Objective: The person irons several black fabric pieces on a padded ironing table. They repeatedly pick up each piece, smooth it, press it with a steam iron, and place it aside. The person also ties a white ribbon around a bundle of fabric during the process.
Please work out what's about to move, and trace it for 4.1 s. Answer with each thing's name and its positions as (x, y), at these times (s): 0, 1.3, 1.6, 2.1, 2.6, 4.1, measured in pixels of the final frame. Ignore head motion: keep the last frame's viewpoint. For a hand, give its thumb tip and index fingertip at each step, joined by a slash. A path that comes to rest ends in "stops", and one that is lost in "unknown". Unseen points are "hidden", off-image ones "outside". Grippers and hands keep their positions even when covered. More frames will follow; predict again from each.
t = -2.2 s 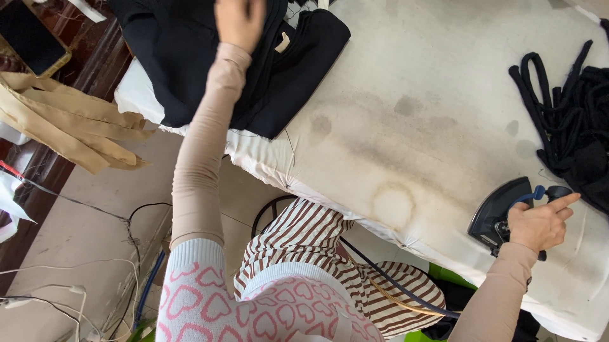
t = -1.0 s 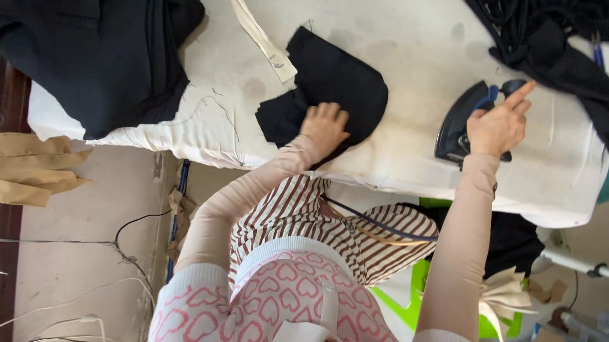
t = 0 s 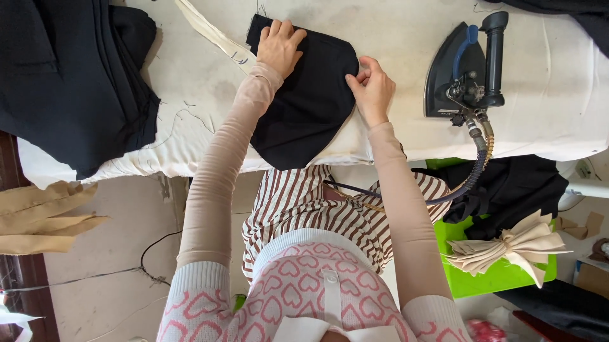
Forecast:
thin stack of black fabric pieces: (303, 95) (297, 92) (297, 96) (295, 98) (295, 97) (335, 75)
left hand: (298, 53)/(302, 35) (285, 59)/(286, 56) (271, 52)/(273, 53) (280, 50)/(281, 28) (265, 40)/(270, 26) unknown
right hand: (349, 77)/(357, 63) (347, 73)/(350, 68) (342, 81)/(345, 82) (340, 78)/(353, 64) (336, 75)/(357, 60) (396, 127)/(409, 128)

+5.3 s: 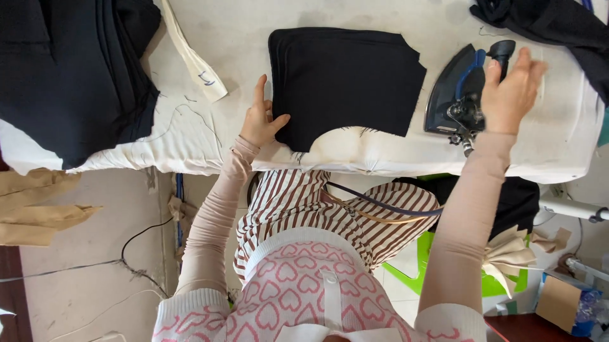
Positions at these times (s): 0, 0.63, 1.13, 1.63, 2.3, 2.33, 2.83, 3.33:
steam iron: (462, 93) (455, 95) (337, 84) (278, 48) (271, 72) (270, 73) (273, 47) (396, 51)
left hand: (285, 113)/(263, 75) (310, 87)/(301, 52) (287, 158)/(287, 135) (139, 126)/(144, 113) (145, 124)/(157, 117) (145, 124)/(157, 118) (148, 124)/(159, 118) (146, 115)/(158, 114)
right hand: (491, 57)/(514, 51) (479, 76)/(479, 85) (321, 81)/(344, 74) (260, 51)/(280, 32) (257, 73)/(287, 63) (258, 80)/(285, 70) (258, 39)/(282, 22) (415, 8)/(428, 15)

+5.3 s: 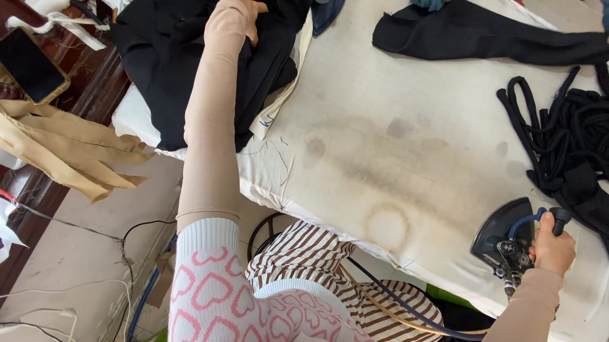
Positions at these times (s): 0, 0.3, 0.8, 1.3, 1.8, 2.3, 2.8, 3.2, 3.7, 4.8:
thin stack of black fabric pieces: hidden (255, 29) (245, 76) (329, 167) (340, 220) (359, 162) (354, 162) (349, 160) (350, 166) (348, 166)
left hand: (256, 47)/(263, 14) (242, 39)/(255, 21) (215, 75)/(233, 73) (346, 179)/(351, 176) (350, 251)/(360, 251) (351, 95)/(366, 69) (337, 146)/(332, 117) (372, 168)/(367, 151) (337, 141)/(340, 136) unknown
right hand: (548, 215)/(535, 236) (548, 215)/(536, 235) (549, 216)/(573, 224) (327, 195)/(352, 165) (365, 215)/(364, 205) (384, 180)/(391, 171) (388, 186)/(401, 172) (366, 185)/(365, 180) (405, 190)/(403, 185) (395, 189)/(396, 186)

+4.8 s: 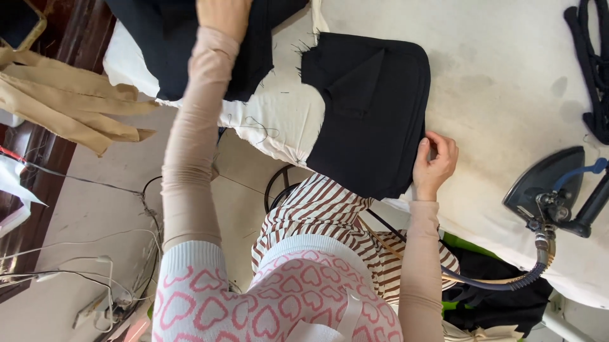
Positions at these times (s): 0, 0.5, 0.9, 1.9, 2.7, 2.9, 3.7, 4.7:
right hand: (426, 138)/(427, 134) (432, 141)/(430, 143) (425, 159)/(426, 158) (384, 168)/(383, 151) (420, 151)/(429, 145) (417, 149)/(434, 144) (409, 149)/(421, 142) (383, 149)/(390, 144)

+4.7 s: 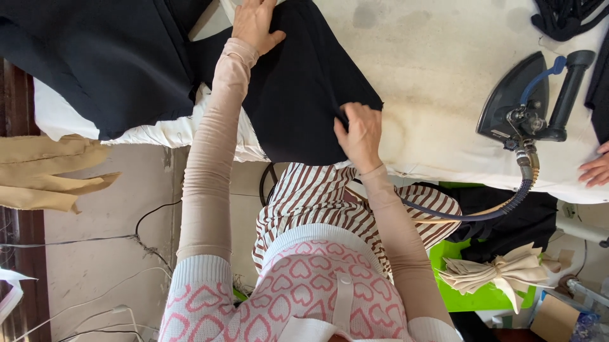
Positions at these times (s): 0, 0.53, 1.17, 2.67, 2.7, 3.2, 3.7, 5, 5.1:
white cloth ribbon: (227, 10) (227, 10) (227, 10) (227, 10) (227, 10) (227, 10) (227, 10) (295, 72) (312, 79)
thin stack of black fabric pieces: (304, 87) (298, 88) (292, 80) (315, 87) (321, 88) (333, 98) (191, 39) hidden hidden
thick pile of black fabric pieces: (109, 57) (109, 57) (109, 57) (109, 57) (109, 57) (109, 57) (109, 57) (100, 38) (104, 36)
left hand: (283, 34)/(277, 5) (207, 66)/(208, 59) unknown
right hand: (338, 119)/(342, 113) (303, 162)/(305, 155) (303, 119)/(306, 98) (367, 107)/(383, 105) (373, 108)/(389, 106) (387, 116)/(402, 117) (261, 112)/(261, 90) (371, 131)/(369, 124) (395, 132)/(392, 128)

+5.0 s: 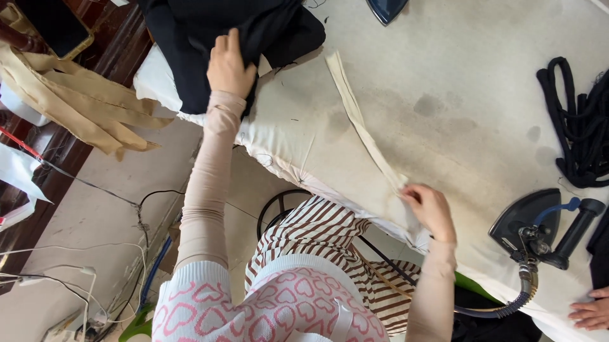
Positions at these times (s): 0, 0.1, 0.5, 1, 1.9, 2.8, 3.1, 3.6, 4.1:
white cloth ribbon: (363, 128) (372, 138) (385, 146) (396, 156) hidden (476, 197) (491, 181) (453, 150) (421, 138)
thick pile of black fabric pieces: (228, 46) (231, 45) (234, 56) (321, 83) (400, 151) (400, 155) (407, 151) (411, 148) (397, 152)
left hand: (251, 64)/(234, 30) (265, 75)/(243, 34) (281, 77)/(275, 47) (352, 122)/(356, 88) (345, 110)/(349, 75) (346, 101)/(349, 109) (365, 109)/(360, 109) (425, 155)/(433, 151) (416, 145)/(411, 143)
right hand: (401, 199)/(401, 192) (421, 208)/(419, 204) (447, 198)/(448, 197) (447, 195)/(448, 194) (452, 203)/(451, 199) (475, 199)/(472, 194) (490, 184)/(486, 180) (457, 151)/(454, 147) (414, 134)/(428, 132)

